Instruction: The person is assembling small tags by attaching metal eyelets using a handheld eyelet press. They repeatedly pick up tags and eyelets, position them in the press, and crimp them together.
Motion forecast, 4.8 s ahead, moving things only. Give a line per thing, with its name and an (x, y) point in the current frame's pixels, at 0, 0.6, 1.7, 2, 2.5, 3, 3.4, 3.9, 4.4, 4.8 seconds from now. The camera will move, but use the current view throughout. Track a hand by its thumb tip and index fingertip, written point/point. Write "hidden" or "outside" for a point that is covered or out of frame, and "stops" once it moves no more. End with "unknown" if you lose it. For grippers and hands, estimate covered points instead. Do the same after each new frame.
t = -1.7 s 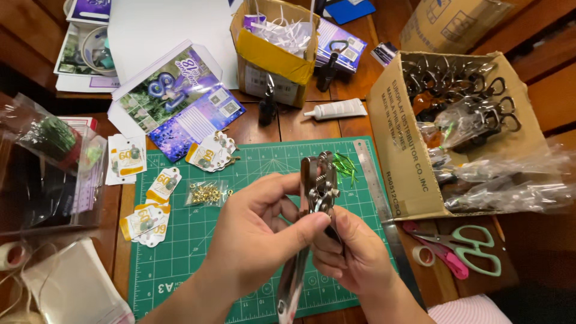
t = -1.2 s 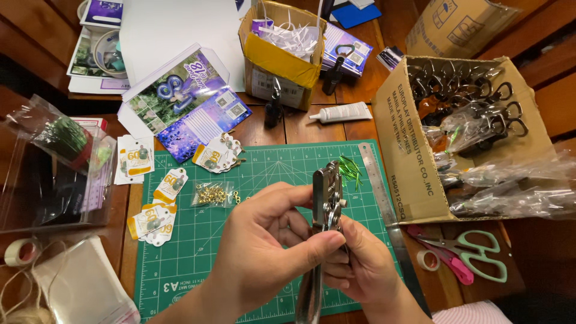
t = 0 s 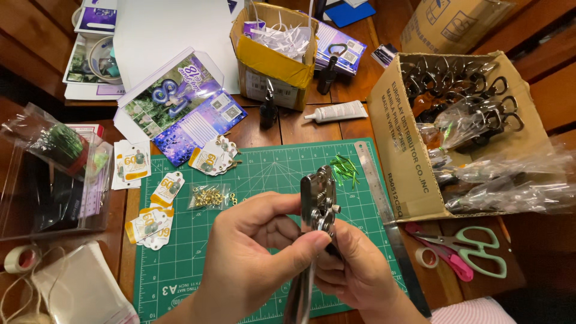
silver eyelet press pliers: (317, 219) (315, 213) (299, 205) (304, 212) (305, 215) (305, 214) (305, 214) (304, 215) (305, 213) (299, 211)
white and yellow 60 tag: (146, 225) (146, 225) hidden hidden hidden hidden hidden hidden (138, 240) (249, 238)
white and yellow 60 tag with blank back: (211, 157) (211, 157) (211, 157) (211, 157) (216, 152) (200, 153) (205, 148) stops
left hand: (323, 239)/(317, 204) (318, 228)/(316, 213) (192, 212)/(189, 211) (165, 203)/(161, 202) (206, 174)/(206, 157) (186, 165)/(184, 160) (151, 193)/(139, 171) (155, 237)/(140, 215) (150, 247)/(140, 232) (267, 227)/(267, 214)
right hand: (344, 229)/(311, 245) (340, 230)/(327, 250) (315, 212)/(315, 213) (322, 224)/(328, 218) (322, 225)/(329, 220) (323, 225)/(329, 221) (323, 226)/(329, 221) (320, 228)/(326, 220) (320, 227)/(333, 226) (313, 227)/(315, 237)

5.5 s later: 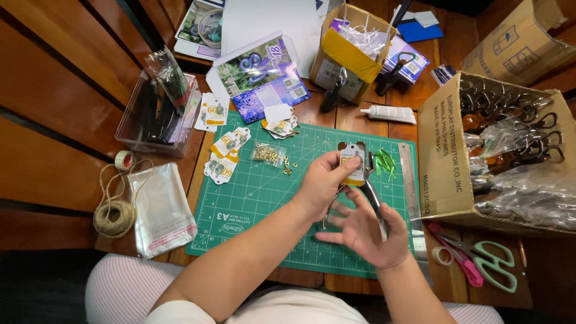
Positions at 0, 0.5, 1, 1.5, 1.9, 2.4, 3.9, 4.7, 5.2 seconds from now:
silver eyelet press pliers: (360, 183) (376, 175) (412, 146) (392, 132) (396, 132) (398, 132) (400, 126) (402, 123) (401, 121)
white and yellow 60 tag: (352, 164) (349, 168) (339, 148) (336, 150) (338, 148) (339, 145) (339, 144) (336, 140) (338, 136)
left hand: (356, 160)/(356, 165) (354, 163)/(356, 161) (345, 144)/(343, 147) (343, 142)/(342, 146) (344, 140)/(349, 142) (338, 138)/(350, 140) (341, 137)/(355, 134) (337, 134)/(345, 135) (336, 131)/(342, 132)
right hand: (381, 207)/(345, 192) (381, 232)/(346, 197) (379, 200)/(412, 140) (403, 148)/(424, 102) (408, 151)/(432, 105) (404, 153)/(427, 105) (407, 149)/(423, 108) (403, 147)/(422, 109) (394, 154)/(426, 122)

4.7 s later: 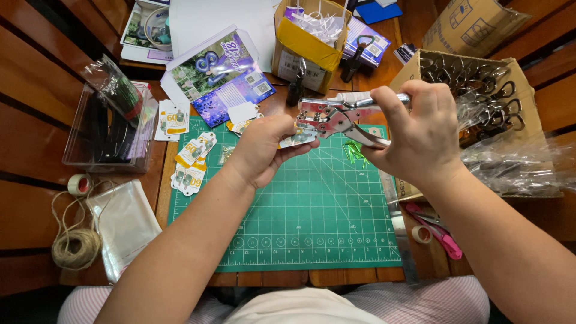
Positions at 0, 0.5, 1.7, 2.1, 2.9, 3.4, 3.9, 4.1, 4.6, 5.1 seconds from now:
silver eyelet press pliers: (340, 120) (345, 116) (329, 139) (303, 176) (307, 181) stops
white and yellow 60 tag: (298, 136) (301, 131) (279, 150) (242, 124) (247, 142) (261, 143) (293, 144) (294, 144) stops
small gold eyelet: hidden hidden hidden hidden (261, 162) (294, 141) (302, 137) (304, 138) stops
left hand: (297, 130)/(306, 130) (298, 127)/(305, 126) (278, 147)/(285, 150) (244, 130)/(250, 136) (248, 139)/(250, 142) (263, 140)/(264, 143) (298, 143)/(300, 138) (298, 144)/(300, 138) (300, 145)/(303, 140) (300, 147)/(305, 144)
right hand: (367, 134)/(379, 94) (361, 141)/(387, 107) (345, 147)/(363, 130) (308, 198)/(331, 169) (271, 169)/(267, 163) (294, 144)/(294, 139) (305, 140)/(305, 134) (309, 139)/(306, 135) (312, 138)/(311, 133) (313, 138)/(311, 135)

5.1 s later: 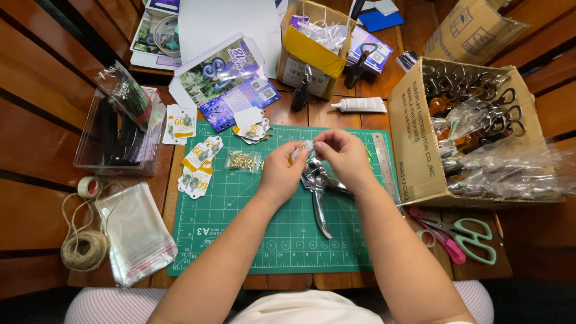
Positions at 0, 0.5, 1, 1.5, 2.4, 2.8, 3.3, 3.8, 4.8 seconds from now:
silver eyelet press pliers: (317, 182) (317, 182) (317, 182) (318, 181) (344, 174) stops
white and yellow 60 tag: (302, 150) (302, 152) (300, 150) (284, 155) (311, 155) stops
small gold eyelet: (313, 144) (310, 144) (309, 147) (292, 150) (320, 151) (321, 153) (319, 153) hidden hidden
left hand: (305, 151)/(310, 148) (309, 147)/(309, 149) (306, 148)/(302, 154) (290, 150)/(288, 156) (313, 150)/(310, 156) (315, 151)/(311, 157) (311, 153)/(309, 158) stops
right hand: (317, 143)/(316, 139) (313, 145)/(312, 141) (318, 147)/(317, 140) (314, 220)/(337, 173) (398, 197)/(342, 190) (391, 192)/(343, 188) (387, 191)/(342, 188) (386, 192)/(342, 187) (379, 194)/(337, 193)

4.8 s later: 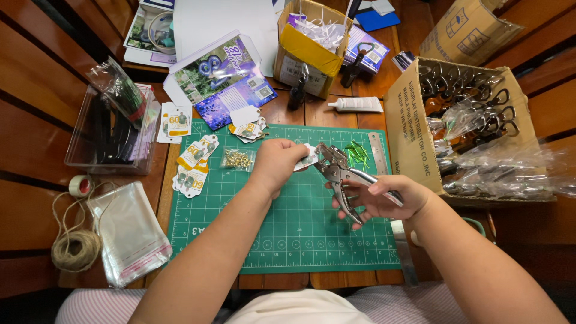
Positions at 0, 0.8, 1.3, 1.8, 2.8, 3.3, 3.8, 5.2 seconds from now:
silver eyelet press pliers: (337, 172) (338, 170) (336, 167) (334, 172) (317, 171) (315, 170) (318, 174) (316, 178)
left hand: (305, 152)/(302, 159) (305, 151)/(299, 156) (304, 151)/(299, 157) (301, 148)/(297, 153) (336, 174)/(339, 184) (337, 175)/(336, 187) (321, 202)/(345, 197) (342, 200)/(332, 198)
right hand: (374, 194)/(332, 192) (378, 188)/(331, 185) (375, 188)/(331, 182) (369, 201)/(328, 193) (340, 210)/(296, 193) (323, 215)/(293, 197) (324, 228)/(293, 205) (312, 223)/(298, 225)

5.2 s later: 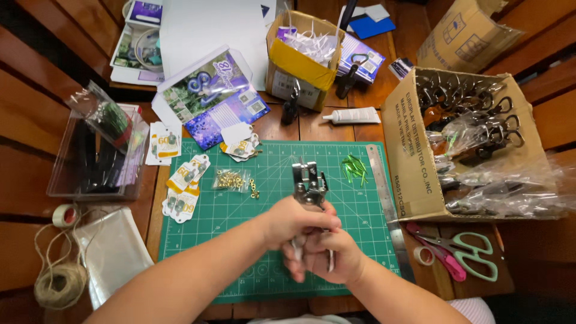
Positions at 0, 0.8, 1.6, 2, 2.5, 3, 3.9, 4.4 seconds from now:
left hand: (339, 223)/(328, 220) (342, 227)/(327, 229) (301, 151)/(311, 158) (301, 154)/(312, 151) (309, 198)/(342, 198) (285, 161)/(313, 156) (298, 173)/(335, 176) (331, 216)/(322, 218)
right hand: (308, 246)/(293, 248) (306, 258)/(300, 264) (326, 253)/(291, 236) (320, 252)/(296, 241) (318, 249)/(293, 243) (317, 248)/(293, 238) (316, 256)/(288, 249) (311, 243)/(289, 242)

